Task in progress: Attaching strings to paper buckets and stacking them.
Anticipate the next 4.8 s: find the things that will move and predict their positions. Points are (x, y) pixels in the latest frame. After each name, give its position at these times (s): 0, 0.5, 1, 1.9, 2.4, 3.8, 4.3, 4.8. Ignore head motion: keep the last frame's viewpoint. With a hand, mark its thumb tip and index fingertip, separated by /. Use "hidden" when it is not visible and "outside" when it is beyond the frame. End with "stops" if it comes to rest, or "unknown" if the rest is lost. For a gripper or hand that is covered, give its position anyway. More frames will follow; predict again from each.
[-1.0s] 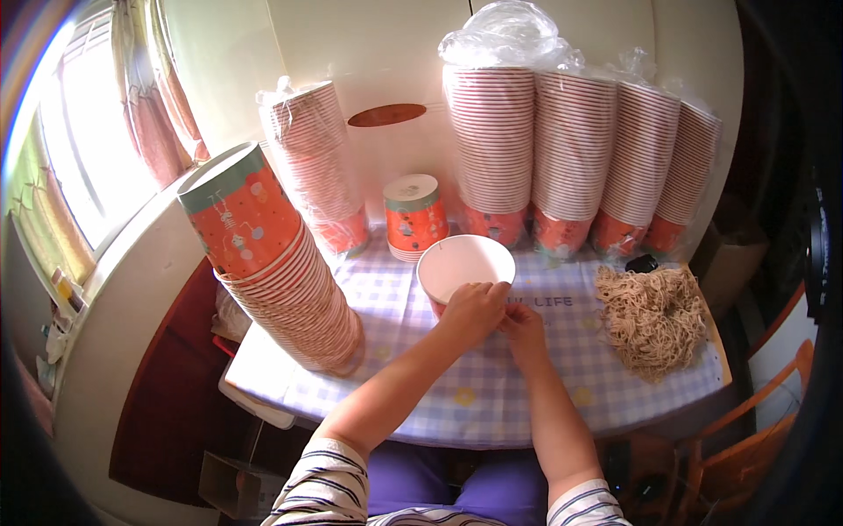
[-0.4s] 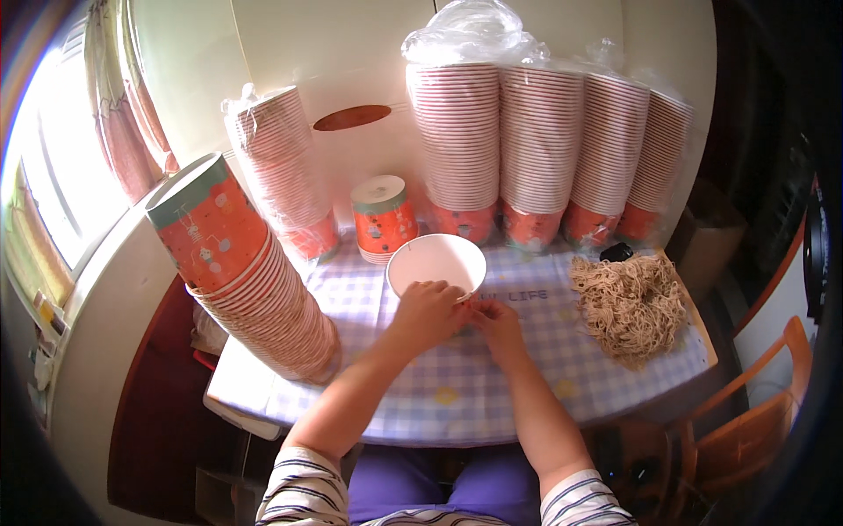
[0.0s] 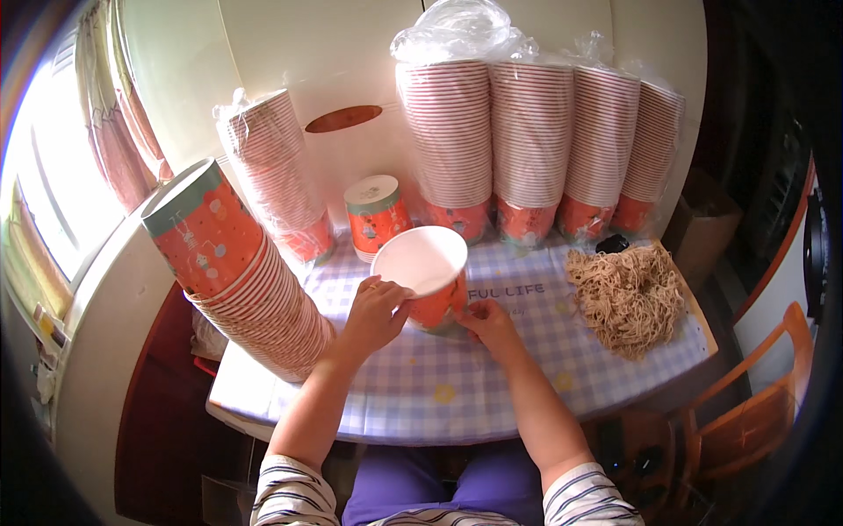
orange paper bucket with string handle: (424, 277) (430, 268) (426, 277) (172, 175) (197, 220) (203, 226) stops
left hand: (407, 306)/(410, 294) (408, 293)/(407, 283) (407, 318)/(402, 310) (429, 323)/(428, 317) stops
right hand: (457, 313)/(466, 308) (458, 309)/(463, 305) (471, 308)/(473, 303) (219, 107)/(219, 107) (215, 145)/(214, 151) (239, 177)/(211, 161) (314, 222)/(279, 193) (225, 201)/(216, 165)

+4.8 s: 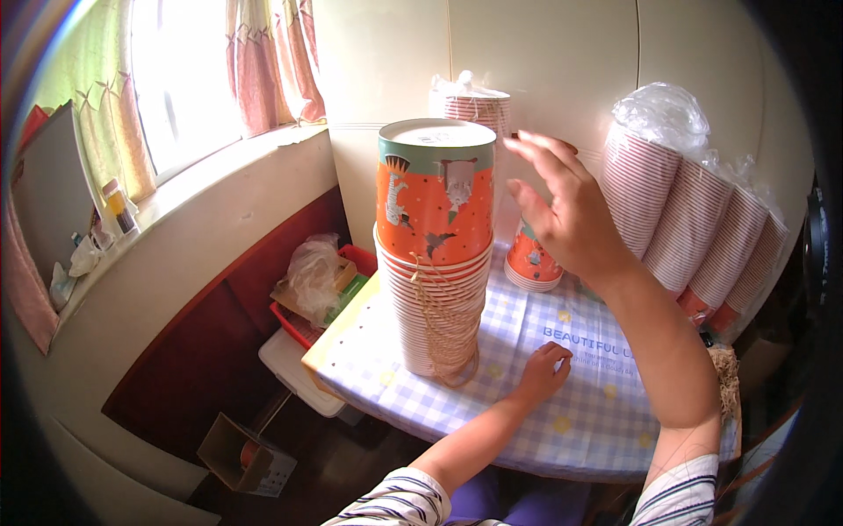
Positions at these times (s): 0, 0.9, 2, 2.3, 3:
orange paper bucket with green band: (532, 252) (532, 252) (567, 290) (596, 310) (632, 308)
short stack of orange paper buckets: (532, 274) (532, 274) (546, 309) (570, 321) (571, 324)
left hand: (565, 360)/(566, 356) (567, 359)/(569, 355) (542, 330)/(514, 314) (555, 337)/(553, 327) (554, 338)/(554, 335)
right hand: (516, 188)/(516, 148) (549, 260)/(557, 236) (593, 302)/(604, 293) (619, 333)/(631, 327) (653, 338)/(664, 336)

